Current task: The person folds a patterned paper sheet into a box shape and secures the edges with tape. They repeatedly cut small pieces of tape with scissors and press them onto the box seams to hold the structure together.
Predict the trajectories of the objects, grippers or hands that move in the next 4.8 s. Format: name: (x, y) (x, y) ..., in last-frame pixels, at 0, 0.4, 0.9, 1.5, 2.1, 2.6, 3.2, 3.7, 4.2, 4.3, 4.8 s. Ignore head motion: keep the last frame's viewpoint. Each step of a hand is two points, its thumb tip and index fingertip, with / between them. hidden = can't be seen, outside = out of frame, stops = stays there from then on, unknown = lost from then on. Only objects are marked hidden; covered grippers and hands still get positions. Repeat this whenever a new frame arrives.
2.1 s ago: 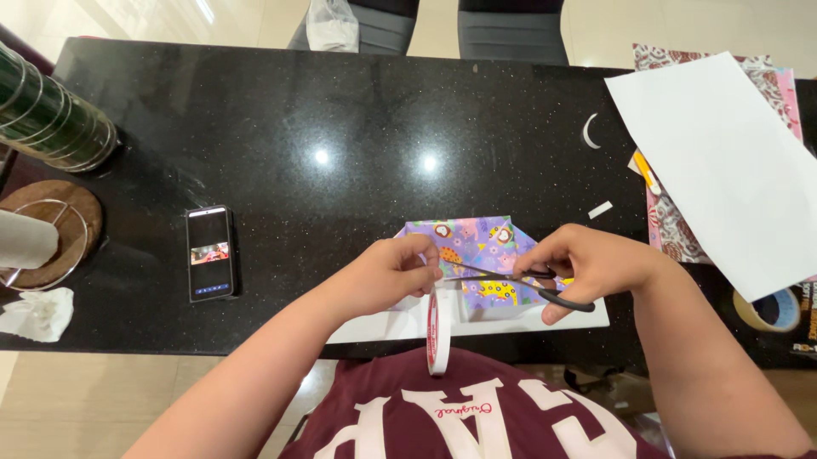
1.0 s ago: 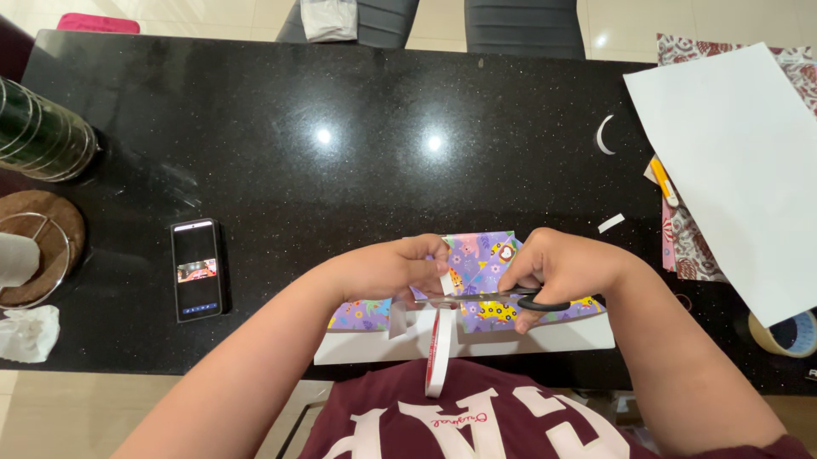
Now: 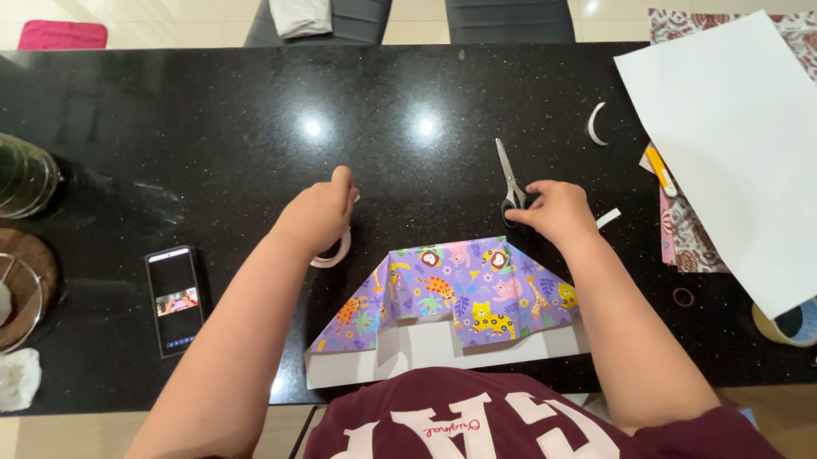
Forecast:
small white tape strip: (414, 235) (424, 236) (416, 262) (420, 265) (430, 267) (417, 263) (386, 286) (433, 278) (418, 278) (416, 279) (408, 280)
left hand: (358, 191)/(343, 187) (413, 244)/(387, 254) (406, 267)/(382, 290) (406, 278)/(389, 267) (377, 300)/(391, 266) (383, 284)/(384, 256) (375, 303)/(391, 273) (351, 272)/(378, 264) (432, 376)/(447, 342) (419, 358)/(431, 316) (417, 330)/(412, 311)
right hand: (512, 213)/(528, 191) (449, 241)/(438, 244) (432, 259)/(430, 266) (429, 264)/(430, 270) (433, 262)/(439, 271) (423, 262)/(430, 267) (395, 285)/(391, 289) (434, 274)/(439, 276) (422, 278)/(425, 276) (422, 277)/(420, 275) (412, 277)/(412, 273)

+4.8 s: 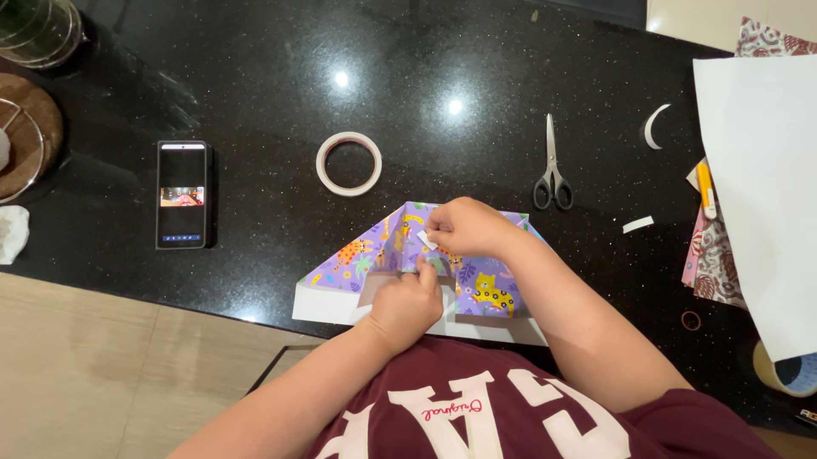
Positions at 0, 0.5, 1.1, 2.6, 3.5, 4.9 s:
right hand: (432, 237)/(431, 234) (437, 239)/(433, 237) (437, 241)/(435, 239) (444, 252)/(454, 227) (441, 254)/(448, 251) (442, 258)/(446, 252)

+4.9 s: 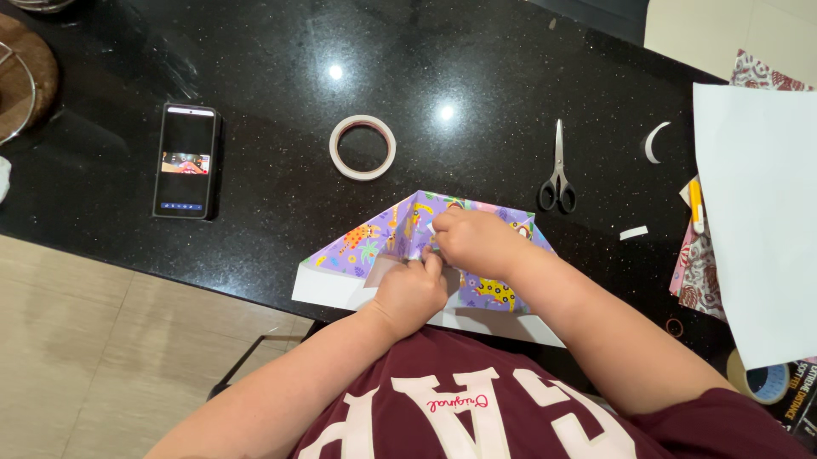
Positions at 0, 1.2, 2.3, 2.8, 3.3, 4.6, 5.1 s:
right hand: (446, 255)/(450, 249) (446, 252)/(443, 244) (447, 247)/(444, 238) (436, 224)/(437, 220) (438, 224)/(436, 221) (437, 224)/(436, 218) (447, 230)/(446, 211)

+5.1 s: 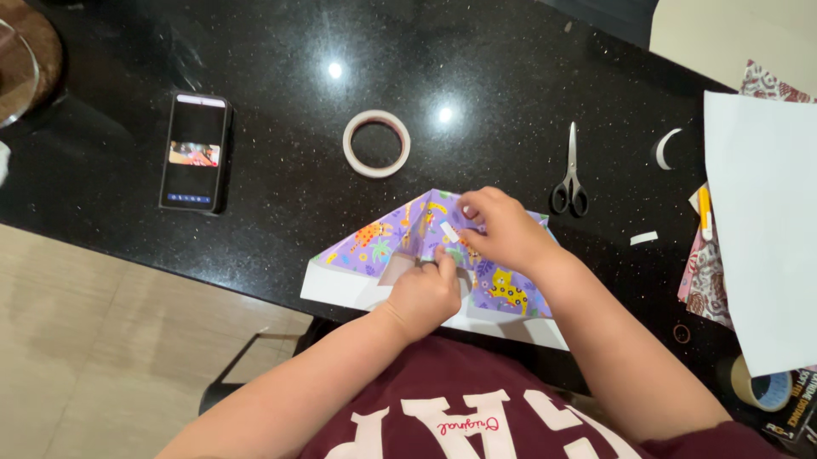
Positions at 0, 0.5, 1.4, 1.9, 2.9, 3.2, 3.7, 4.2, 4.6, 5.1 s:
folded purple patterned paper: (470, 265) (470, 265) (470, 265) (470, 265) (470, 265) (470, 265) (470, 265) (457, 254) (449, 260) (446, 263)
small white tape strip: (449, 232) (444, 223) (443, 215) (442, 211) (549, 212) (587, 253) (611, 232) (613, 243) stops
left hand: (439, 284)/(437, 265) (439, 271)/(439, 251) (438, 258)/(434, 252) (439, 253)/(435, 250) (434, 264)/(437, 251) (432, 256)/(436, 242) (463, 274)/(464, 234) (377, 215)/(406, 185) (433, 231)/(427, 181) (467, 268)/(434, 197)
right hand: (461, 234)/(461, 215) (450, 233)/(450, 227) (443, 219)/(448, 207) (447, 219)/(446, 207) (560, 210)/(561, 209) (605, 247)/(603, 249) (617, 214)/(630, 212) (465, 219)/(456, 182) (465, 224)/(452, 192) (468, 217)/(450, 195)

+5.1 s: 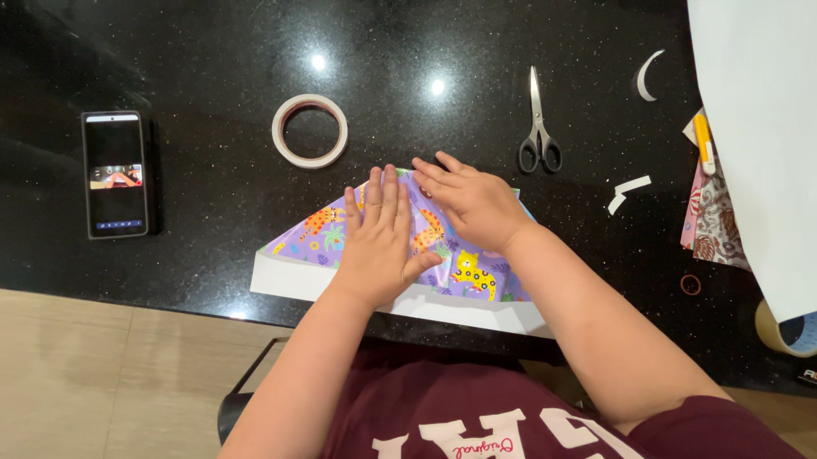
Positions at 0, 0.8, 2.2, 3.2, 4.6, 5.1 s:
folded purple patterned paper: (431, 249) (431, 248) (453, 242) (460, 237) (466, 237) (460, 232)
left hand: (444, 257)/(399, 183) (473, 313)/(451, 231) (438, 239)/(433, 199) (466, 266)/(476, 231) (523, 233)/(541, 207) (510, 242)/(531, 231)
right hand: (439, 199)/(415, 178) (441, 202)/(416, 175) (453, 279)/(458, 228) (482, 264)/(491, 223) (537, 226)/(575, 216) (537, 234)/(575, 190)

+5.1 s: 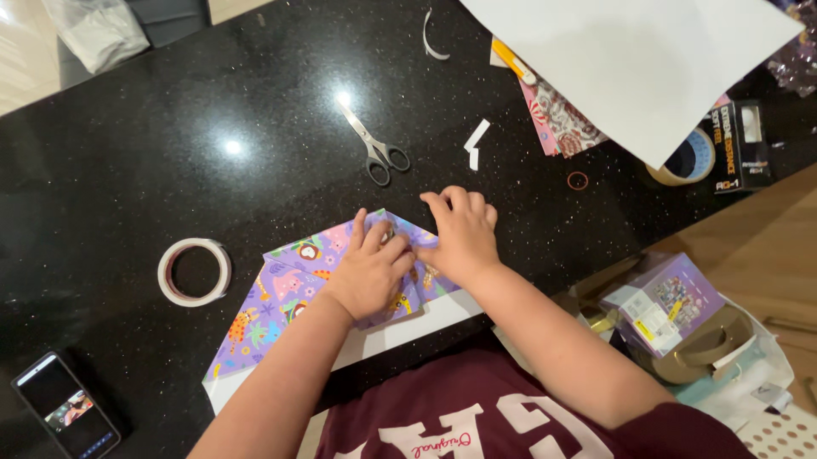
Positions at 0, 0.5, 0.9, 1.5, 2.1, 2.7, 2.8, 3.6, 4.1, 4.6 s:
folded purple patterned paper: (351, 296) (355, 298) (354, 295) (357, 291) (358, 292) (360, 289) (361, 290) (336, 311) (326, 326) (330, 327)
left hand: (400, 276)/(411, 255) (400, 284)/(414, 265) (401, 281)/(414, 261) (402, 274)/(415, 260) (405, 278)/(419, 264) (403, 278)/(419, 261) (402, 277)/(418, 250) (328, 270)/(306, 247) (260, 271)/(265, 266) (282, 281)/(280, 282)
right hand: (420, 253)/(424, 197) (415, 250)/(392, 215) (421, 254)/(409, 222) (474, 276)/(471, 249) (412, 223)/(418, 221) (417, 244)/(423, 239) (416, 244)/(424, 241) (363, 265)/(335, 234) (318, 301)/(288, 275) (313, 301)/(286, 272)

